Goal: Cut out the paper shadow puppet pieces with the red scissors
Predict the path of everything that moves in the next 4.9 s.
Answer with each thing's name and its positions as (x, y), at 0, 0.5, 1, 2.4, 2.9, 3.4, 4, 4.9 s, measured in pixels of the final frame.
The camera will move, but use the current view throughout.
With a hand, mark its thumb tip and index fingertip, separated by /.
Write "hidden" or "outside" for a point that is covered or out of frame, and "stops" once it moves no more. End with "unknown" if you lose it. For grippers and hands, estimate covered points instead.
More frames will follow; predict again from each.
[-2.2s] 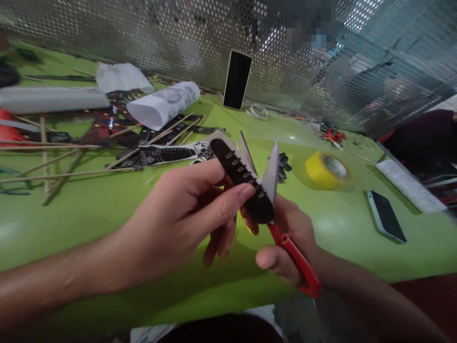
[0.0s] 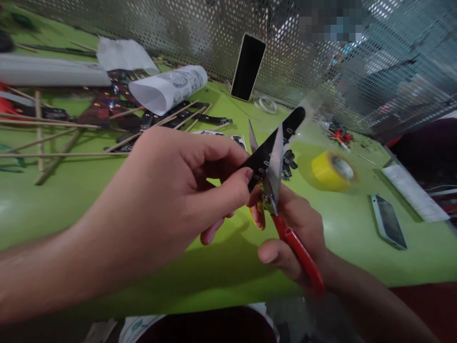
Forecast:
long black paper puppet piece: (272, 149) (272, 149) (268, 153) hidden hidden hidden (262, 160) (265, 161)
left hand: (248, 178)/(245, 209) (248, 173)/(242, 197) (220, 173)/(229, 185) unknown
right hand: (245, 271)/(250, 210) (250, 279)/(249, 210) (240, 295)/(247, 209) (234, 299)/(236, 213) (235, 300)/(248, 218) (238, 291)/(248, 218) (241, 281)/(241, 209) (248, 285)/(241, 217)

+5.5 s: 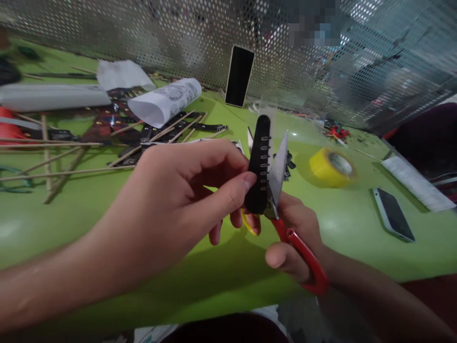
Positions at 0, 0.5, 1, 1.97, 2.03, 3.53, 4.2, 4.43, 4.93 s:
red-handled scissors: (271, 208) (275, 213) (277, 216) (277, 219) (277, 220) (272, 223) (273, 224) (277, 214) (293, 183)
long black paper puppet piece: (259, 164) (260, 168) (263, 169) (260, 182) (258, 184) (245, 171) (249, 180) (246, 180) (251, 195)
left hand: (256, 184)/(248, 202) (264, 188)/(256, 208) (274, 199)/(259, 212) (277, 212)/(259, 224) (278, 213)/(262, 224) (268, 186)/(251, 242) (271, 200)/(248, 226) (266, 197)/(249, 223) (255, 216)/(243, 229)
right hand: (258, 289)/(241, 219) (261, 288)/(245, 227) (267, 283)/(246, 226) (293, 281)/(242, 235) (299, 284)/(243, 241) (291, 295)/(231, 234) (234, 264)/(229, 234) (246, 225)/(247, 219) (261, 187)/(268, 183)

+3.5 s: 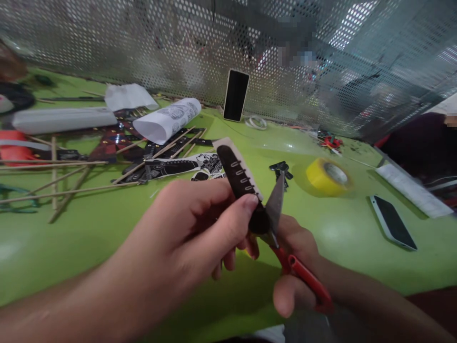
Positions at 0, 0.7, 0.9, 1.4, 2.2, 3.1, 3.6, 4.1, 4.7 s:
red-handled scissors: (271, 236) (272, 237) (275, 226) (289, 195) (269, 217) (270, 225) (272, 228) stops
long black paper puppet piece: (243, 188) (247, 195) (245, 196) (250, 208) (242, 175) (252, 189) stops
left hand: (264, 201)/(251, 256) (268, 214)/(248, 240) (263, 212)/(249, 237) (254, 229)/(243, 243) (251, 196)/(243, 216) (262, 209)/(243, 253) (264, 213)/(236, 264) (267, 213)/(243, 258) (267, 209)/(235, 260)
right hand: (290, 309)/(232, 249) (235, 280)/(230, 249) (246, 238)/(247, 232) (259, 200)/(265, 196) (256, 292)/(244, 226) (252, 299)/(246, 229) (251, 299)/(243, 229) (249, 291)/(246, 233) (236, 277)/(249, 237)

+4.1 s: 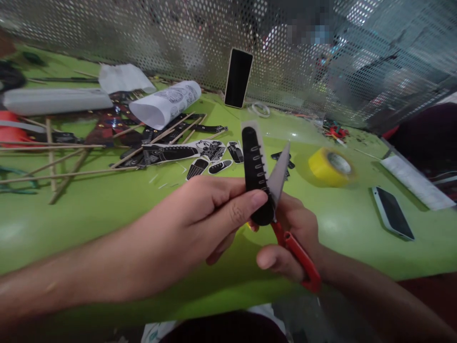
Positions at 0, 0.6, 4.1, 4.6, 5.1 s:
long black paper puppet piece: (256, 175) (254, 175) (271, 198) (274, 198) (258, 188)
left hand: (267, 198)/(241, 241) (268, 194)/(234, 243) (273, 208)/(251, 237) (271, 204)/(250, 241) (267, 214)/(259, 213)
right hand: (247, 271)/(245, 218) (234, 258)/(249, 221) unknown

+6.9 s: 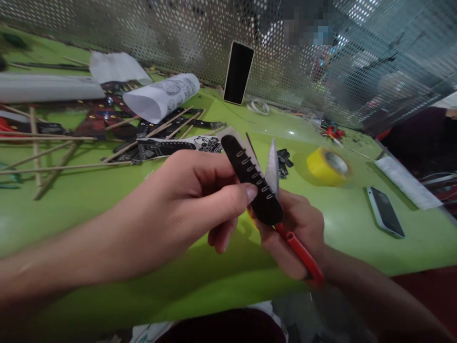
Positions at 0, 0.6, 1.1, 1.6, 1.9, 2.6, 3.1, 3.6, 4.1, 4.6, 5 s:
red-handled scissors: (273, 212) (271, 204) (264, 198) stops
long black paper puppet piece: (251, 179) (250, 164) (261, 153) (263, 157) (268, 155) (261, 156) (265, 156) (266, 156) (264, 155) (267, 159) (266, 160)
left hand: (254, 194)/(228, 242) (265, 188)/(260, 196) (236, 169)/(241, 182) (236, 170)/(245, 187) (236, 172)/(239, 187) (234, 176)/(235, 204) (238, 176)/(245, 199) (237, 177)/(231, 209) (241, 181)/(240, 208) (243, 184)/(241, 210) (240, 191)/(240, 215)
right hand: (260, 226)/(260, 224) (262, 206)/(255, 211) (258, 207)/(252, 211) (253, 216)/(243, 206) (254, 208)/(239, 202) (252, 216)/(241, 204) (253, 220)/(238, 202) (252, 220)/(242, 209) (250, 220)/(245, 211) (234, 226)/(243, 206) (234, 227)/(246, 209)

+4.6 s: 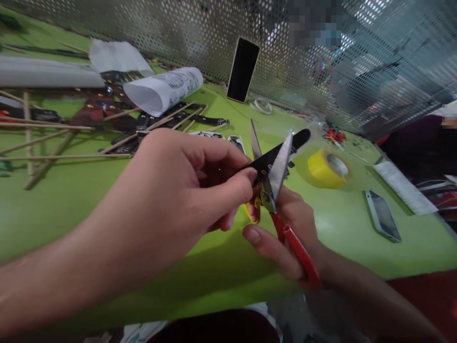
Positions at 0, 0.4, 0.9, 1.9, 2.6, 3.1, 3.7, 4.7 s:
red-handled scissors: (268, 198) (268, 199) (268, 200) (270, 200) (273, 201) (276, 207) (279, 212) (280, 215)
long black paper puppet piece: (274, 156) (273, 157) (274, 159) (270, 162) (271, 164) (269, 169) (272, 172) (273, 174)
left hand: (247, 182)/(245, 208) (244, 188)/(244, 213) (242, 184)/(242, 211) (261, 192)/(254, 213) (267, 200)/(259, 216) (267, 190)/(253, 221) (271, 183)/(249, 230) (272, 181)/(257, 225)

